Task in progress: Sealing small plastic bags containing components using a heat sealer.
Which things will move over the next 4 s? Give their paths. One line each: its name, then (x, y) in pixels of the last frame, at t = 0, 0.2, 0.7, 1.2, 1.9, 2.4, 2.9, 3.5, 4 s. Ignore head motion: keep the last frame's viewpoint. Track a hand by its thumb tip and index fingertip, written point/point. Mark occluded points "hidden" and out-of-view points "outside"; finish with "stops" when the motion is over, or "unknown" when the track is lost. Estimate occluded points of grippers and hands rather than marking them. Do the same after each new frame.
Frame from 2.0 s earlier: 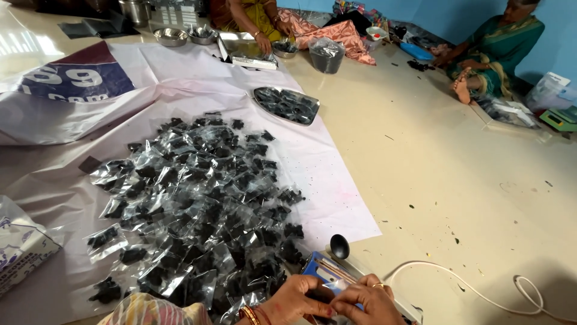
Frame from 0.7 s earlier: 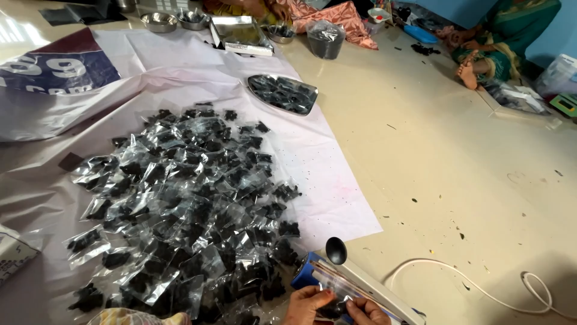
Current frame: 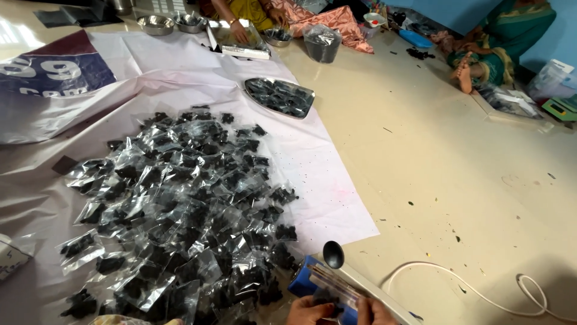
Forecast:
blue heat sealer with lever arm: (348, 287) (340, 291) (328, 291) (328, 291) (353, 298) stops
small clear bag of black components: (330, 302) (329, 298) (327, 298) (326, 296) (333, 310) (288, 300) (187, 214) hidden hidden
left hand: (330, 305)/(332, 303) (334, 302)/(333, 304) (337, 300)/(336, 302) (337, 294)/(338, 300) (328, 321)/(328, 321) (291, 280)/(291, 279) (189, 235)/(182, 205) outside/(298, 321) outside/(327, 320)
right hand: (362, 299)/(365, 297) (348, 247)/(348, 240) (305, 240)/(316, 250) (304, 240)/(311, 248) (363, 301)/(363, 302) (306, 296)/(306, 299) outside outside outside/(341, 315)

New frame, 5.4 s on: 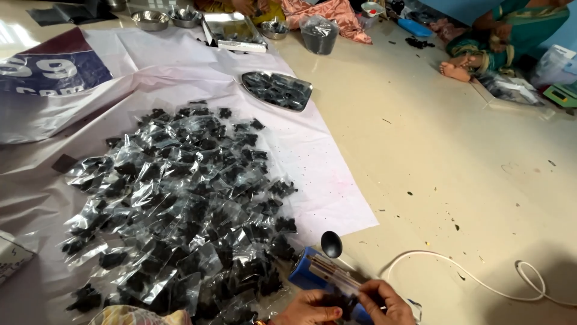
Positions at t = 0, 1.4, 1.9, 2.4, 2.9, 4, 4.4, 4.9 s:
small clear bag of black components: (339, 296) (335, 302) (337, 303) (341, 302) (329, 294) (321, 319) stops
left hand: (336, 309)/(338, 304) (340, 317)/(339, 313) (341, 315)/(342, 307) (342, 315)/(341, 310) (338, 305)/(337, 304) outside/(341, 323) outside/(344, 321) outside/(337, 324)
right hand: (361, 296)/(361, 292) (346, 313)/(340, 290) (350, 313)/(356, 306) (352, 300)/(348, 283) (348, 228)/(340, 223) outside/(354, 316) outside/(345, 310) outside/(339, 304)

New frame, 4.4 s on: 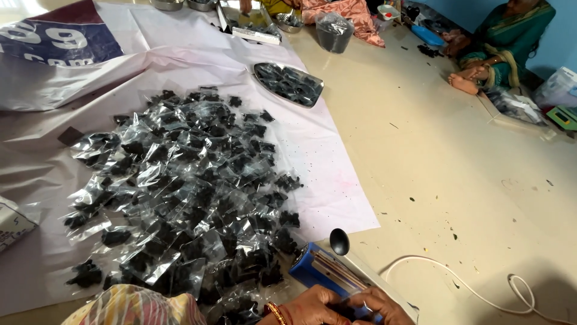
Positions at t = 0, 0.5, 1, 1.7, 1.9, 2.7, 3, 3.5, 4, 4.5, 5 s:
small clear bag of black components: (347, 309) (347, 309) (349, 302) (347, 302) (346, 300) (347, 300) (346, 300) (339, 294) (338, 290) (345, 300) (348, 305)
left hand: (346, 322)/(350, 314) (344, 320)/(344, 316) (347, 316)/(347, 312) (348, 317)/(347, 311) (349, 315)/(346, 312) (348, 314)/(345, 309) (348, 313)/(345, 308) (341, 305)/(340, 301) (341, 298)/(338, 299) (347, 317)/(346, 311) (344, 319)/(346, 310)
right hand: outside/(349, 304) (353, 321)/(345, 298) (360, 317)/(358, 302) (354, 311)/(344, 301) (355, 309)/(353, 294) (364, 314)/(362, 309) (362, 309)/(360, 298) (375, 279)/(375, 277) (377, 287)/(372, 278) (357, 307)/(359, 289) (344, 317)/(342, 302)

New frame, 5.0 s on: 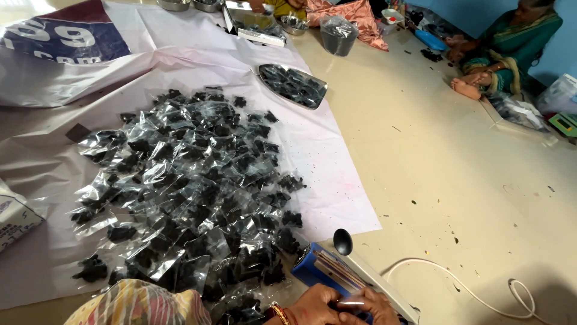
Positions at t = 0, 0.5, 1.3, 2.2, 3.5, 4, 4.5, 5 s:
blue heat sealer with lever arm: (351, 277) (351, 277) (351, 277) (336, 279) (362, 287) stops
small clear bag of black components: (348, 307) (346, 306) (339, 297) (334, 283) (343, 303) (281, 244) hidden hidden
left hand: (343, 321)/(346, 311) (350, 317)/(349, 309) (342, 293)/(340, 294) (346, 286)/(342, 288) (341, 312)/(338, 315) (266, 239)/(267, 240) (287, 303)/(279, 298) outside/(333, 324)
right hand: (344, 318)/(341, 303) (357, 314)/(350, 301) (355, 237)/(351, 228) (314, 223)/(325, 236) (360, 302)/(359, 299) (338, 316)/(341, 311) outside outside/(351, 307)

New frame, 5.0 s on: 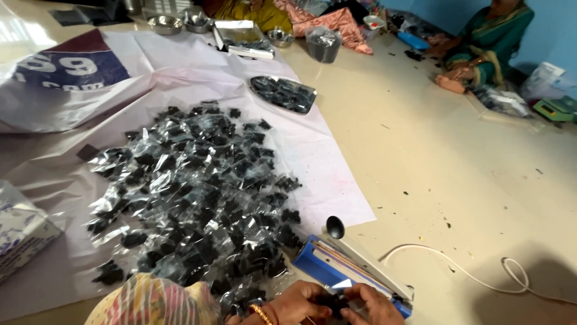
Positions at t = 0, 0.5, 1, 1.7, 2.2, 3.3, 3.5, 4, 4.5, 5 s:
blue heat sealer with lever arm: (353, 269) (353, 269) (353, 269) (353, 269) (353, 269) (336, 269) (336, 268) (341, 266) (359, 271) (359, 271)
small clear bag of black components: (334, 299) (339, 297) (338, 295) (335, 292) (338, 292) (336, 282) (337, 281) (333, 277) (338, 292) hidden
left hand: (330, 313)/(333, 305) (338, 313)/(340, 307) (338, 307)/(338, 305) (330, 282)/(334, 283) (334, 287)/(334, 288) (339, 269)/(340, 276) (339, 268)/(340, 277) (335, 271)/(336, 275) (342, 286)/(337, 290) (252, 255)/(245, 235)
right hand: (346, 310)/(349, 288) (345, 304)/(344, 288) (344, 303)/(339, 296) (346, 290)/(347, 287) (350, 290)/(352, 293) (305, 219)/(315, 230) (305, 219)/(315, 231) (320, 211)/(320, 220) (342, 287)/(341, 286) (343, 311)/(357, 306)

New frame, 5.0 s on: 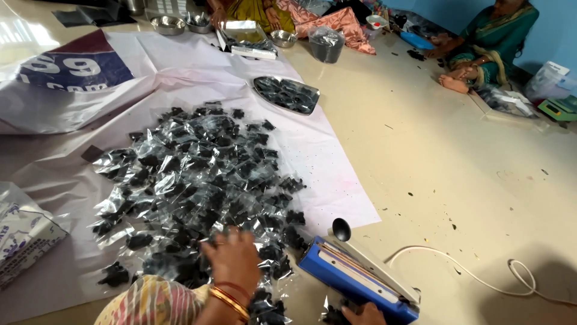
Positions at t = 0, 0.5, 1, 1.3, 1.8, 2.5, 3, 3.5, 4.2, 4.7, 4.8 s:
blue heat sealer with lever arm: (360, 274) (360, 274) (360, 274) (350, 272) (341, 268) (341, 272) (357, 268) stops
small clear bag of black components: (337, 312) (334, 308) (335, 288) (327, 282) (330, 274) (333, 275) (330, 275) (309, 274) hidden hidden hidden
small clear bag of black components: hidden hidden hidden hidden hidden hidden hidden outside (348, 324) (317, 266) (283, 239)
left hand: (253, 255)/(246, 234) (327, 310)/(308, 288) (334, 289)/(331, 293) (330, 276)/(328, 281) (336, 267)/(334, 273) (335, 266)/(334, 272) (333, 270)/(329, 274) (307, 249)/(304, 254) (311, 292)/(300, 282) (308, 269)/(303, 271) (283, 249)/(270, 243)
right hand: (344, 310)/(358, 306) (344, 303)/(347, 303) (363, 284)/(358, 289) (346, 216)/(343, 213) (310, 216)/(320, 231) (305, 220)/(316, 232) (367, 231)/(369, 229) (339, 276)/(339, 280) (359, 320)/(368, 319) (356, 300)/(355, 300) (351, 322)/(355, 316)

